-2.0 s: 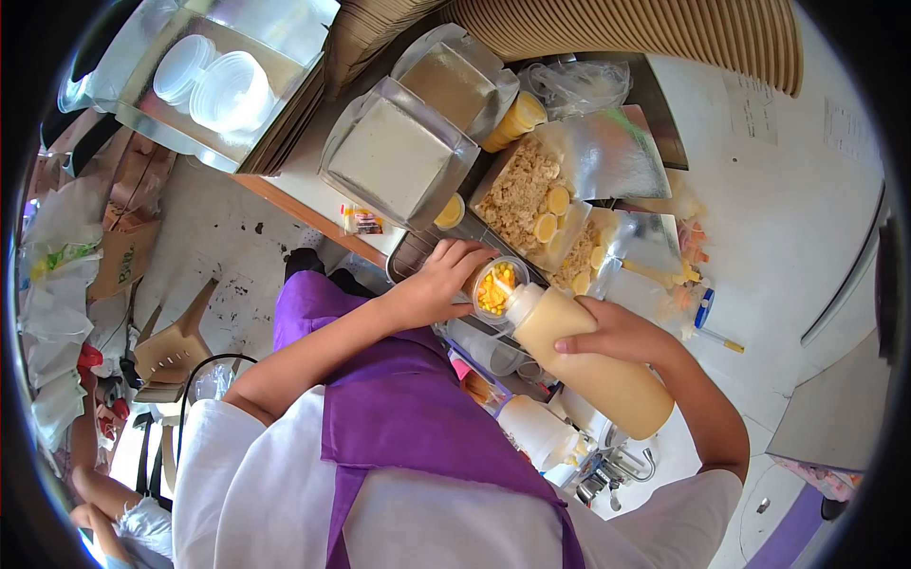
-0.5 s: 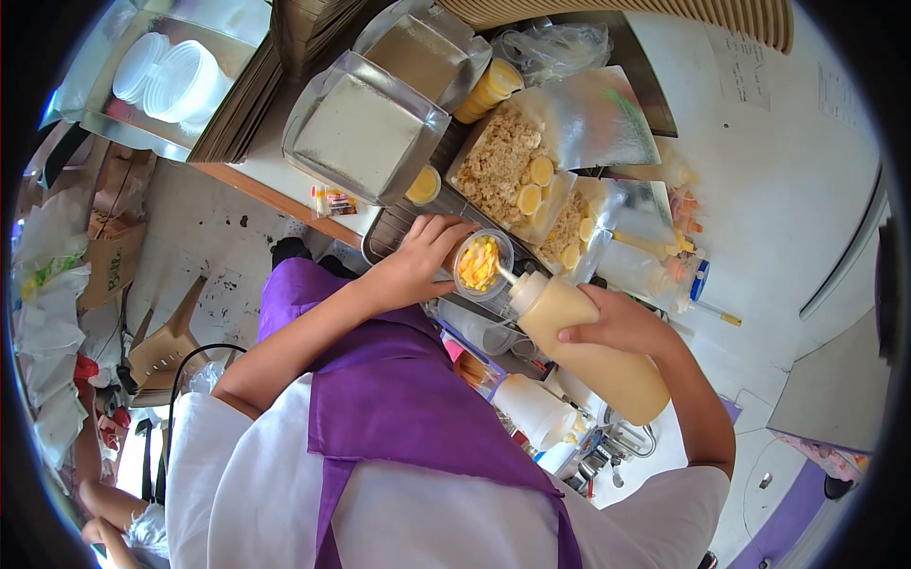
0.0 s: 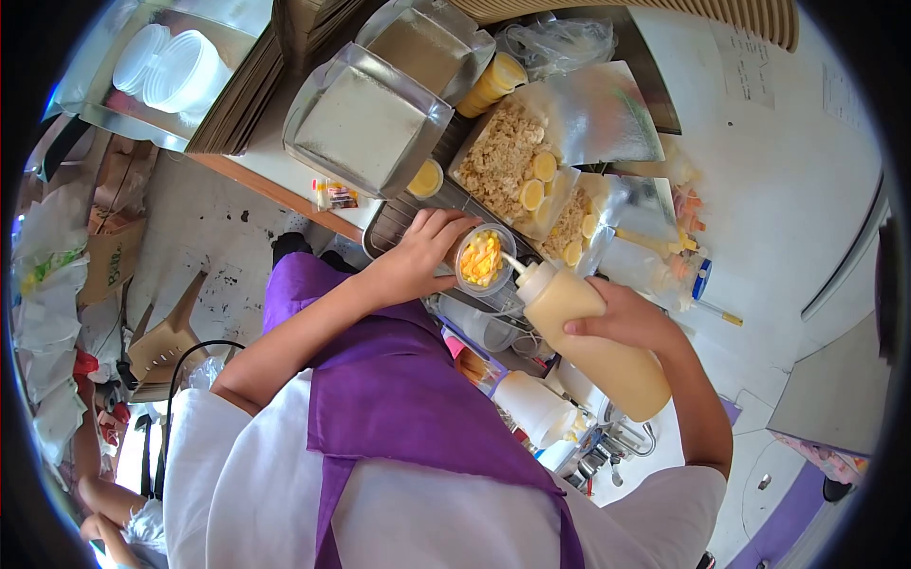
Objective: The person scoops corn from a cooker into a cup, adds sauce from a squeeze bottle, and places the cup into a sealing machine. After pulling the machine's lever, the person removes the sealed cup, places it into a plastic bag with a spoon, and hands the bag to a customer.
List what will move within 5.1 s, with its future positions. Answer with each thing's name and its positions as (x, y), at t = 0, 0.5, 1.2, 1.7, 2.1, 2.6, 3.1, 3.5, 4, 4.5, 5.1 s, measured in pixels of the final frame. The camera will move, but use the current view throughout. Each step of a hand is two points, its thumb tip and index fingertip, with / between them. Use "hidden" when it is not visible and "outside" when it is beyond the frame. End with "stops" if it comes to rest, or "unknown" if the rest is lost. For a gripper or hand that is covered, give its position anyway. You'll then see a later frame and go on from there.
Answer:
cream sauce squeeze bottle: (595, 339) (578, 345) (495, 353) (554, 387) (729, 427) (695, 326) (669, 305) stops
yellow cheese sauce squeeze bottle: hidden hidden hidden (667, 242) (667, 242) (667, 242) (667, 242) (667, 244) (756, 309) (699, 383) (512, 341)
left hand: (450, 277)/(480, 219) (452, 277)/(480, 219) (421, 257)/(471, 220) (414, 258)/(453, 226) (411, 246)/(443, 210) (439, 265)/(471, 222) (681, 260)/(696, 238) (665, 252)/(676, 222) (763, 311)/(784, 290) (743, 416)/(782, 364) (432, 303)/(434, 280)
right hand: (567, 333)/(569, 298) (552, 341)/(555, 302) (477, 357)/(507, 321) (526, 388)/(565, 351) (725, 414)/(729, 423) (686, 316)/(697, 322) (653, 302)/(667, 297) (660, 341)/(676, 344) (727, 357)/(746, 359) (645, 386)/(675, 337) (503, 384)/(546, 348)

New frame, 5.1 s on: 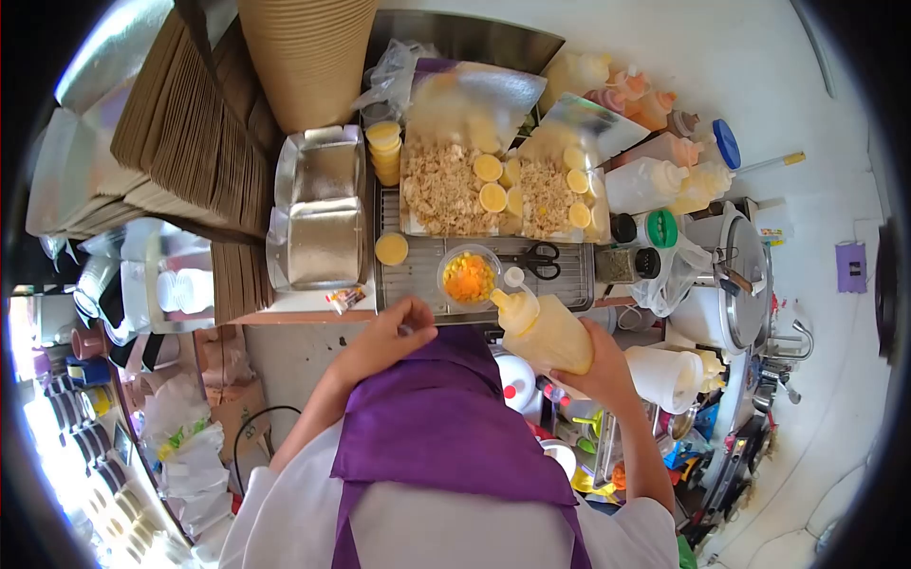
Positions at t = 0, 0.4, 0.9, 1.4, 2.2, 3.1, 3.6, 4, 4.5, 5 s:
yellow cheese sauce squeeze bottle: (544, 331) (538, 330) (549, 321) (547, 301) (549, 316) (553, 308) (549, 310) (536, 320) (537, 322) (654, 289)
left hand: (432, 338)/(430, 319) (452, 319)/(438, 253) (455, 311)/(446, 249) stops
right hand: (554, 374)/(579, 320) (550, 372)/(571, 315) (564, 365)/(585, 305) (560, 346)/(584, 285) (571, 359)/(580, 295) (575, 348)/(588, 290) (570, 349)/(584, 294) (546, 361)/(567, 305) (527, 360)/(562, 311) (625, 331)/(664, 267)

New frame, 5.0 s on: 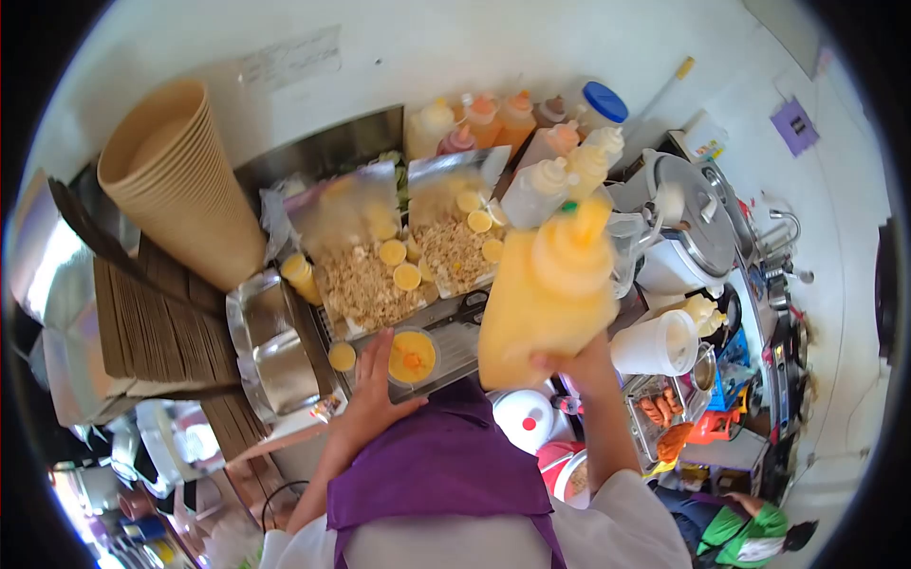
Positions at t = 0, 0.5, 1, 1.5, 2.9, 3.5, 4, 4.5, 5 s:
clear plastic cup of corn: (410, 357) (410, 357) (410, 357) (411, 358) outside outside outside outside (126, 565)
yellow cheese sauce squeeze bottle: (548, 302) (548, 76) (517, 110) (513, 152) hidden hidden hidden hidden hidden
cup sealer's sliding metal tray: hidden hidden hidden hidden hidden (110, 448) (110, 448) (110, 448) (120, 506)
left hand: (422, 404)/(387, 332) (424, 405)/(386, 336) (418, 397)/(377, 327) (425, 395)/(393, 327) outside outside outside unknown
right hand: (525, 358)/(554, 274) (526, 85)/(579, 71) (506, 120)/(557, 100) (505, 130)/(548, 120) (216, 554)/(219, 559) (121, 477)/(123, 451) (124, 439)/(124, 424) (128, 467)/(125, 454) (161, 542)/(150, 523)

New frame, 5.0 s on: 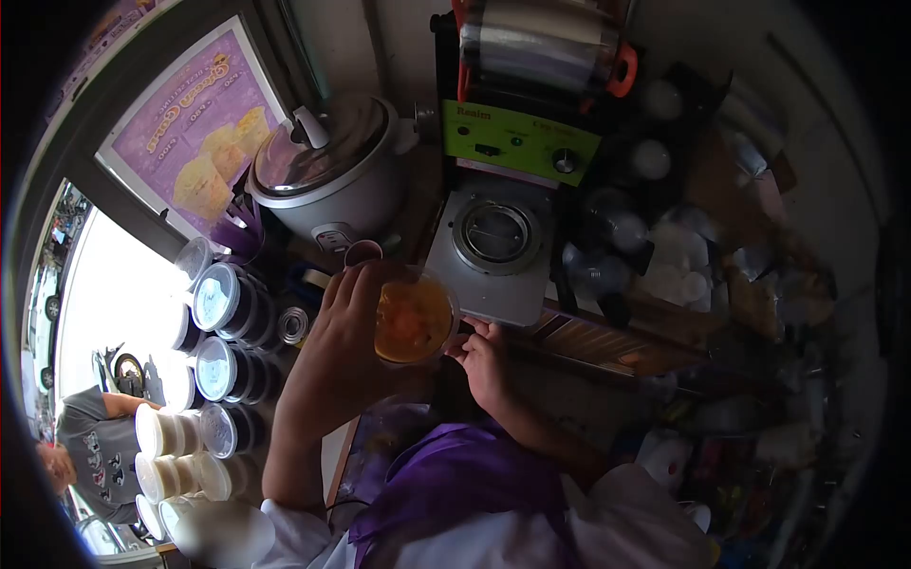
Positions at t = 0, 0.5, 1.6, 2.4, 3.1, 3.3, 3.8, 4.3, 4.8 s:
clear plastic cup of corn: (411, 321) (506, 210) (495, 234) (495, 234) (495, 234) (495, 234) (495, 234) (495, 234) (495, 202)
cup sealer's sliding metal tray: (491, 256) (492, 263) (493, 259) (493, 259) (493, 259) (493, 259) (493, 259) (488, 260) (491, 233)
left hand: (425, 365)/(402, 272) (520, 239)/(508, 175) (492, 248)/(482, 201) (459, 299)/(428, 249) (467, 321)/(422, 259) (468, 323)/(421, 261) (465, 323)/(416, 262) (469, 315)/(415, 267) (479, 279)/(424, 232)
right hand: (467, 340)/(467, 309) (492, 294)/(513, 278) (493, 293)/(502, 272) outside outside outside outside outside unknown

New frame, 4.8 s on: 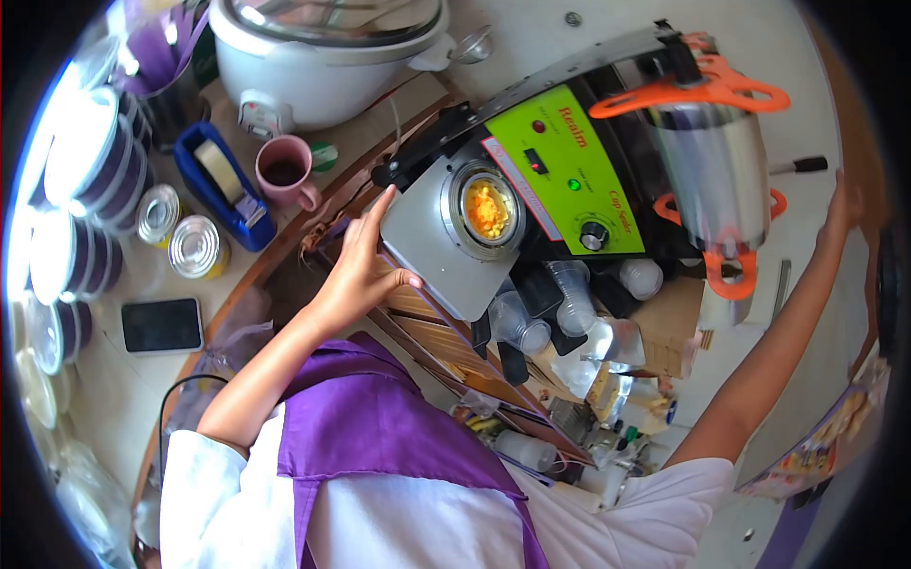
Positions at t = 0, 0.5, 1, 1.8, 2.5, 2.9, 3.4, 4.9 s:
clear plastic cup of corn: (487, 208) hidden hidden hidden hidden hidden hidden (425, 230)
cup sealer's sliding metal tray: (458, 235) (487, 200) (484, 201) (495, 203) (495, 203) (495, 203) (495, 204) (449, 277)
cup sealer lever with black grip: (800, 166) (808, 181) (808, 315) (706, 352) (713, 354) (716, 354) (743, 348) (799, 191)
left hand: (422, 288)/(389, 189) (474, 214)/(434, 131) (474, 206)/(434, 137) (470, 205)/(431, 138) (475, 206)/(466, 195) (474, 200)/(474, 187) (476, 199)/(474, 189) (362, 319)/(361, 297)
right hand: (840, 167)/(851, 177) (840, 168)/(829, 168) (849, 361)/(829, 352) (723, 444)/(703, 425) (729, 450)/(706, 426) (730, 453)/(707, 427) (775, 426)/(748, 408) (395, 270)/(399, 264)

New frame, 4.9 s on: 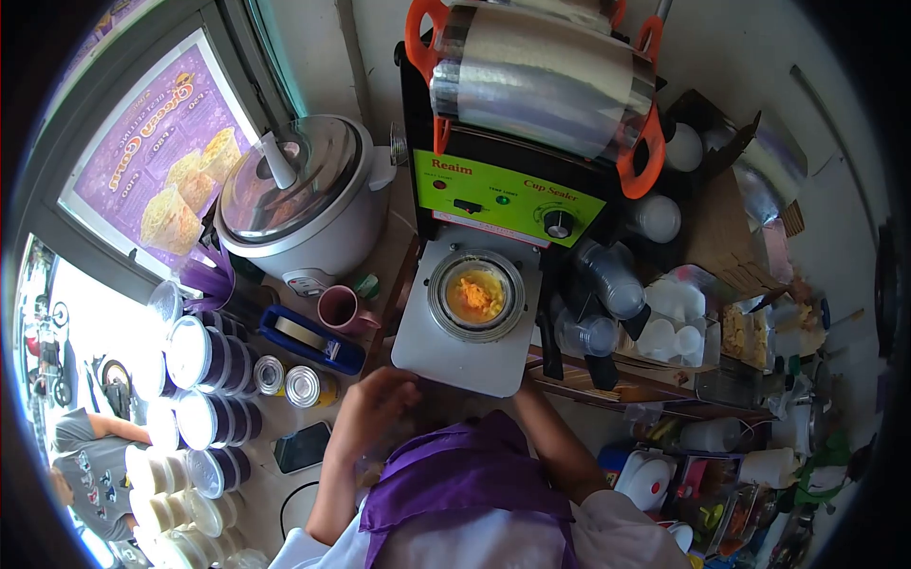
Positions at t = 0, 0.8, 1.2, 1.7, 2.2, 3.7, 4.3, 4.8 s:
clear plastic cup of corn: (475, 294) (486, 281) (329, 441) (288, 499) (286, 506) stops
left hand: (415, 390)/(413, 375) (460, 330)/(447, 253) (331, 467)/(280, 451) (308, 506)/(278, 525) outside outside outside outside
right hand: (467, 339)/(470, 332) (468, 327)/(467, 324) (463, 385)/(453, 392) (446, 338)/(426, 319) (354, 498)/(342, 508) outside outside outside

